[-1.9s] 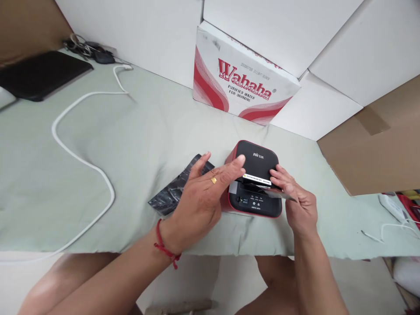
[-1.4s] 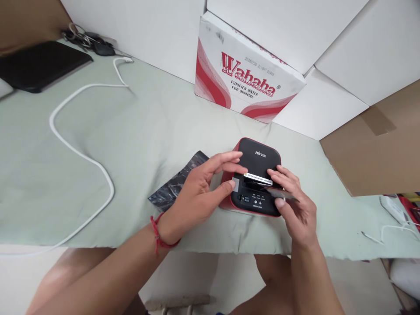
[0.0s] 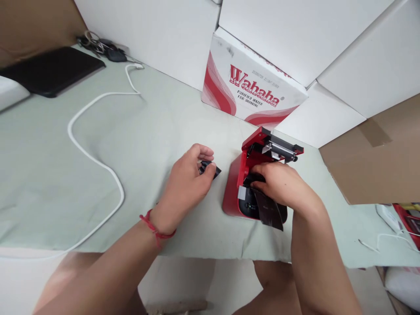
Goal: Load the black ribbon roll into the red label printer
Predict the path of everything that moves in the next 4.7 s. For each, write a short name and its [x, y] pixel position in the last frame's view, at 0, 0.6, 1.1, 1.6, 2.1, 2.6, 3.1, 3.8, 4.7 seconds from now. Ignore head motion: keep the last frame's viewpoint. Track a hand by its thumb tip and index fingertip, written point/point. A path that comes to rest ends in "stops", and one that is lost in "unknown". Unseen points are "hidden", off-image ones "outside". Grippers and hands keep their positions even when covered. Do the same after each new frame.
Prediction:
red label printer: [256, 173] [256, 173] [256, 173] [256, 173] [256, 173] [256, 173] [259, 173] [263, 182] [259, 184]
black ribbon roll: [265, 199] [292, 220] [279, 235] stops
black ribbon roll: [209, 169] [201, 192] [232, 229] [264, 211] [265, 189] [266, 194] [261, 197] [271, 198] [267, 204]
left hand: [216, 163]/[214, 157] [205, 173]/[212, 168] [248, 222]/[242, 197] [265, 220]/[284, 201] [229, 172]/[237, 170] [261, 219]/[269, 211] [260, 223]/[268, 227] [246, 192]/[264, 174] [243, 189]/[238, 148]
right hand: [256, 182]/[253, 181] [297, 203]/[294, 197] [321, 204]/[314, 203] [277, 216]/[265, 198] [266, 181]/[263, 175] [261, 180]/[254, 176] [303, 143]/[289, 137] [282, 208]/[273, 186] [281, 209]/[273, 203]

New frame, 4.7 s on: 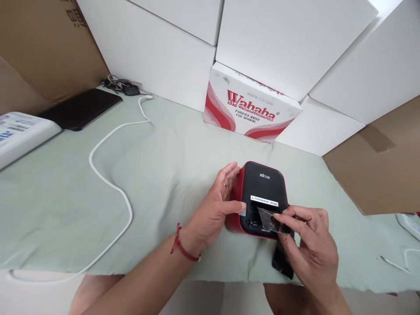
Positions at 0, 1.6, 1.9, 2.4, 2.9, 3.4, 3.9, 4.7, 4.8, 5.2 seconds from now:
black ribbon roll: [282, 261] [282, 261] [282, 261] [287, 240] [391, 277] [267, 215] [268, 221] [276, 233] stops
black ribbon roll: [270, 219] [207, 256] stops
right hand: [284, 225]/[274, 218] [269, 250]/[250, 234] [333, 221]/[325, 208] [286, 218]/[278, 202] [359, 261]/[337, 239] [258, 191]/[246, 181] [302, 160]/[298, 141] [282, 215]/[270, 205] [281, 215]/[269, 206] [283, 213]/[274, 207]

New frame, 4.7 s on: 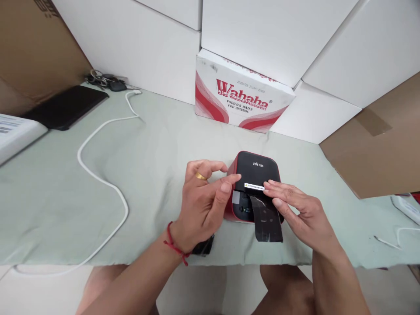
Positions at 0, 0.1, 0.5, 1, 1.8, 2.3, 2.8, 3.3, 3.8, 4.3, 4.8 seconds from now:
red label printer: [254, 185] [254, 185] [255, 185] [254, 187] [251, 179] [252, 171] stops
black ribbon roll: [266, 218] [266, 218] [266, 218] [272, 218] [256, 212] [264, 205] [307, 226] [269, 249] stops
black ribbon roll: [204, 246] [204, 246] [204, 246] [204, 246] [204, 246] [206, 220] [207, 198] [214, 209] [230, 214] [262, 206] [258, 203]
left hand: [225, 182]/[243, 178] [232, 182]/[247, 182] [233, 189]/[246, 180] [238, 195]/[227, 146] [237, 195]/[237, 154] [212, 194]/[217, 184] [212, 182]/[211, 181] [221, 212]/[223, 187] [237, 220]/[239, 196] [216, 200]/[233, 190] [245, 219]/[257, 213]
right hand: [274, 202]/[262, 193] [274, 202]/[262, 194] [277, 200]/[266, 195] [289, 215]/[274, 213] [277, 199]/[267, 195] [256, 184]/[253, 185] [314, 205]/[312, 199] [301, 212]/[296, 213] [238, 216]/[227, 197] [257, 185]/[252, 182] [256, 184]/[248, 181]

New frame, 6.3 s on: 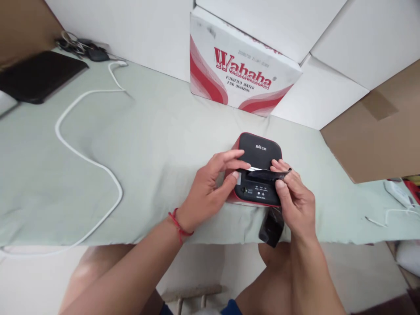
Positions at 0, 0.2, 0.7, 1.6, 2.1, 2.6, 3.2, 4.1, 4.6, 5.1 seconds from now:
black ribbon roll: [271, 227] [271, 227] [271, 227] [271, 227] [271, 227] [271, 227] [292, 256] [256, 196] [260, 200] [257, 192]
black ribbon roll: [268, 174] [268, 174] [263, 183] [274, 176] [189, 195] [197, 203] stops
left hand: [238, 176]/[245, 158] [239, 176]/[229, 137] [236, 177]/[231, 133] [210, 158]/[228, 177] [178, 150]/[174, 145] [182, 186]/[179, 188] [218, 153]/[213, 175] [236, 217]/[260, 207] [240, 210]/[266, 206] [242, 213]/[270, 205]
right hand: [276, 184]/[268, 172] [265, 193]/[270, 171] [269, 188]/[261, 179] [323, 178]/[330, 163] [200, 228]/[174, 201] [305, 182]/[303, 177] [303, 243]/[286, 225] [255, 172]/[247, 169] [289, 149]/[280, 150] [258, 165]/[252, 160]

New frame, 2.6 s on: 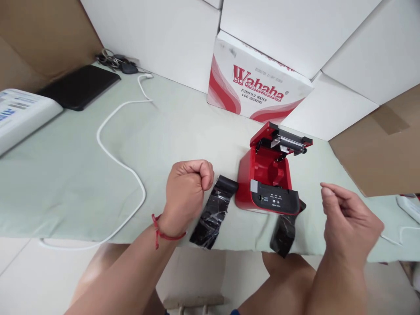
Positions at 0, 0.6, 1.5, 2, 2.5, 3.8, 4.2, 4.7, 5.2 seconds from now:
red label printer: [269, 173] [269, 173] [269, 173] [269, 173] [269, 173] [269, 173] [269, 173] [273, 173] [273, 181]
black ribbon roll: [285, 231] [309, 264] [271, 201] [276, 206] [270, 197] [270, 194] [274, 196] [275, 196] [289, 194]
left hand: [206, 188]/[204, 190] [240, 159]/[232, 179] [254, 221]/[279, 213] [257, 214]/[283, 212] [259, 218]/[288, 211] [265, 218]/[285, 215] [273, 221]/[290, 218] [281, 226]/[298, 226] [248, 175]/[267, 154]
right hand: [320, 191]/[317, 186] [320, 251]/[303, 232] [270, 178]/[261, 175] [305, 158]/[295, 157] [273, 171]/[266, 166] [273, 178]/[260, 170] [315, 152]/[306, 151] [325, 147]/[304, 140] [301, 189]/[286, 177]

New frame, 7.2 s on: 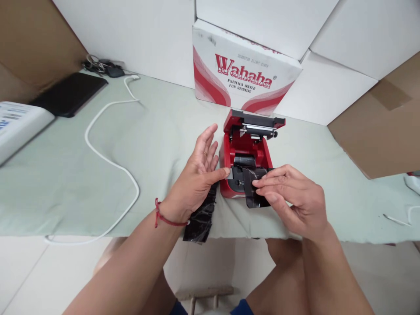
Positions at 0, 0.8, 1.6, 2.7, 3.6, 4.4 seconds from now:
black ribbon roll: [253, 179] [257, 178] [280, 211] stops
black ribbon roll: [201, 217] [203, 211] [213, 188] [254, 163] [251, 172] [259, 168]
left hand: [234, 171]/[217, 126] [212, 172]/[215, 166] [201, 194]/[207, 183] [246, 207]/[266, 194] [257, 201]/[270, 195] [222, 167]/[237, 143]
right hand: [264, 194]/[253, 202] [253, 158]/[245, 154] [301, 165]/[300, 164] [254, 156]/[245, 148] [288, 109]/[279, 99] [279, 166]/[261, 158]

